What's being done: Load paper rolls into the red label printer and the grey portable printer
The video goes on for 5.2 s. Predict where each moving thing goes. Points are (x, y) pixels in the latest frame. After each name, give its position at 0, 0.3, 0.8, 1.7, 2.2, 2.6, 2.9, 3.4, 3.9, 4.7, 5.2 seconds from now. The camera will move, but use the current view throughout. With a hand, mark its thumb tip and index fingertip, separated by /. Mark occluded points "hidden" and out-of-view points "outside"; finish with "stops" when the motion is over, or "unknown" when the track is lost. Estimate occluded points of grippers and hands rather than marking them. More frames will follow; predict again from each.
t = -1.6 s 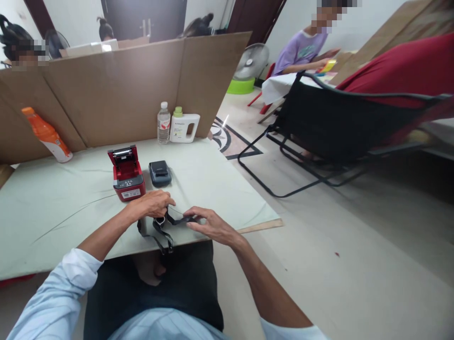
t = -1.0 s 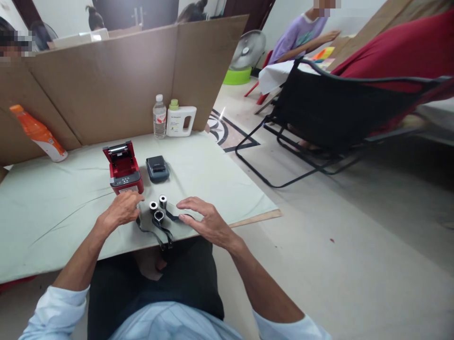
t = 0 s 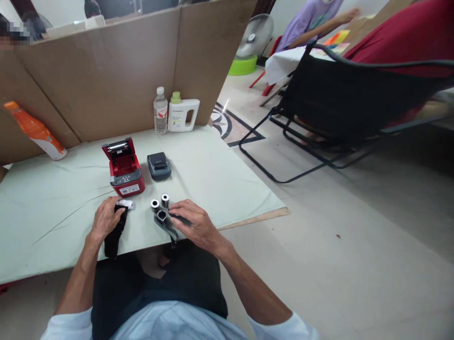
white paper roll with dark tail: (125, 204) (135, 208) (133, 209) (140, 216) (140, 219) (139, 229) (141, 222) (142, 219) (134, 228) (134, 221) (134, 224)
left hand: (122, 208)/(124, 201) (133, 212)/(131, 207) (130, 213)/(135, 208) (143, 217)/(144, 211) (142, 230)/(140, 203) (139, 243)/(144, 207) (142, 243)/(145, 197) (140, 240)/(139, 191) (129, 241)/(146, 199) (133, 238)/(146, 191) (136, 241)/(148, 193)
right hand: (172, 217)/(166, 216) (172, 217)/(167, 216) (172, 216)/(166, 214) (147, 210)/(140, 211) (145, 211)/(140, 210) (141, 229)/(138, 235) (147, 222)/(138, 230) (148, 221)/(143, 228) (139, 222)/(137, 233) (139, 217)/(141, 231) (139, 219)/(144, 233)

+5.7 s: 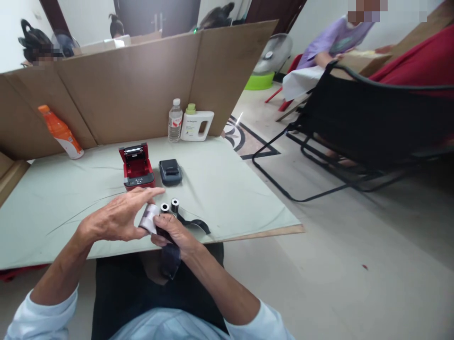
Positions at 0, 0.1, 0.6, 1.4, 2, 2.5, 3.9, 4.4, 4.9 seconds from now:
left hand: (150, 232)/(165, 193) (155, 232)/(161, 187) (157, 235)/(162, 188) (159, 227)/(163, 189) (155, 229)/(167, 198) (156, 230)/(163, 195) (152, 228)/(163, 199) (156, 229)/(160, 195) (158, 228)/(155, 194)
right hand: (155, 216)/(155, 230) (161, 213)/(154, 226) (162, 215)/(154, 227) (162, 212)/(159, 224) (158, 215)/(161, 227) (161, 212)/(158, 226) (154, 210)/(157, 226) (158, 209)/(158, 225) (164, 209)/(158, 225)

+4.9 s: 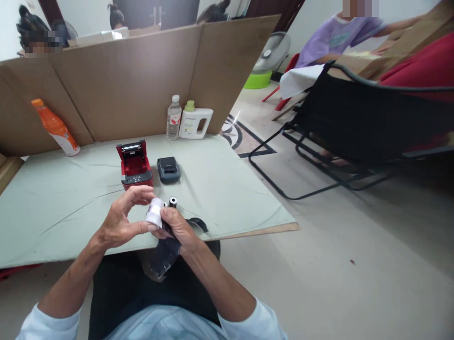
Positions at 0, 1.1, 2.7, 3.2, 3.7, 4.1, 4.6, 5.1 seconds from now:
white paper roll with dark tail: (155, 212) (155, 221) (141, 205) hidden hidden hidden hidden hidden
black paper roll with white end: (163, 205) (163, 205) (163, 205) (167, 202) (162, 205) (154, 202) stops
left hand: (156, 228)/(153, 193) (157, 238)/(156, 199) (140, 210)/(145, 203) (161, 208)/(174, 199) (158, 207)/(166, 203) (147, 204)/(157, 201) (151, 215)/(163, 205) (149, 216)/(159, 203)
right hand: (162, 208)/(156, 224) (160, 215)/(156, 228) (193, 308)/(172, 310) unknown

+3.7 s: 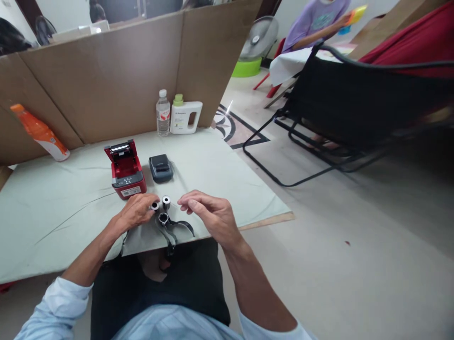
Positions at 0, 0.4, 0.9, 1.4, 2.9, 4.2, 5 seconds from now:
thin black paper roll: (163, 219) (163, 219) (163, 219) (163, 219) (184, 287) (129, 185) (118, 168)
left hand: (151, 209)/(160, 204) (140, 207)/(150, 203) (145, 218)/(156, 206) (143, 219)/(151, 206) (173, 286)/(183, 286) (120, 192)/(129, 183) (113, 172)/(118, 164)
right hand: (188, 200)/(180, 206) (179, 200)/(174, 203) (184, 224)/(177, 221) (198, 219)/(192, 219) (188, 215)/(186, 211) (140, 192)/(137, 185) (132, 178)/(132, 175)

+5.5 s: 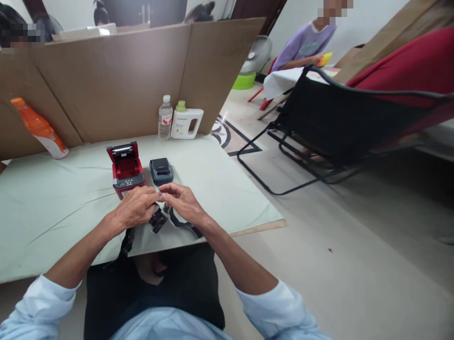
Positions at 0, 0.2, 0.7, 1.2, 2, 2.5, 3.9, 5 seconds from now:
white paper roll with dark tail: (130, 210) (130, 210) (130, 209) (129, 209) (124, 168) (126, 171) (125, 177) hidden
thin black paper roll: (155, 216) (154, 226) (151, 225) (152, 229) (151, 225) stops
left hand: (151, 203)/(161, 205) (145, 199)/(154, 200) (127, 209)/(135, 201) (123, 212)/(132, 209) (116, 172)/(121, 167) (118, 173)/(124, 166) (111, 170)/(114, 166) (120, 193)/(119, 173)
right hand: (160, 192)/(159, 190) (164, 194)/(160, 193) (158, 227)/(157, 225) (142, 231)/(139, 219) (128, 184)/(127, 178) (128, 184)/(128, 181) (132, 188)/(131, 185) (138, 184)/(137, 169)

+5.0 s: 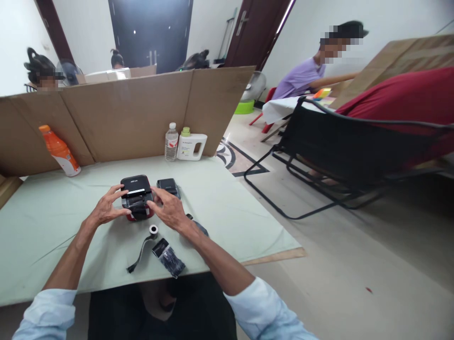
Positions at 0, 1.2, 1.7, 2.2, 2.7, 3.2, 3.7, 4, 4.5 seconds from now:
red label printer: (137, 197) (120, 199) (85, 209) stops
grey portable printer: (168, 188) (168, 188) (168, 188) (168, 189) (161, 190) (143, 200) stops
black paper roll with white end: (189, 218) (189, 218) (189, 218) (189, 218) (189, 218) (189, 218) (186, 220) (175, 227) (173, 227)
left hand: (130, 211)/(130, 192) (114, 218)/(111, 195) unknown
right hand: (148, 204)/(147, 188) (128, 218)/(126, 197) (93, 227)/(93, 207) (174, 183)/(178, 187) (166, 188)/(167, 198) (152, 201)/(153, 203) (184, 226)/(180, 219) (173, 230)/(171, 226) (152, 205)/(153, 201)

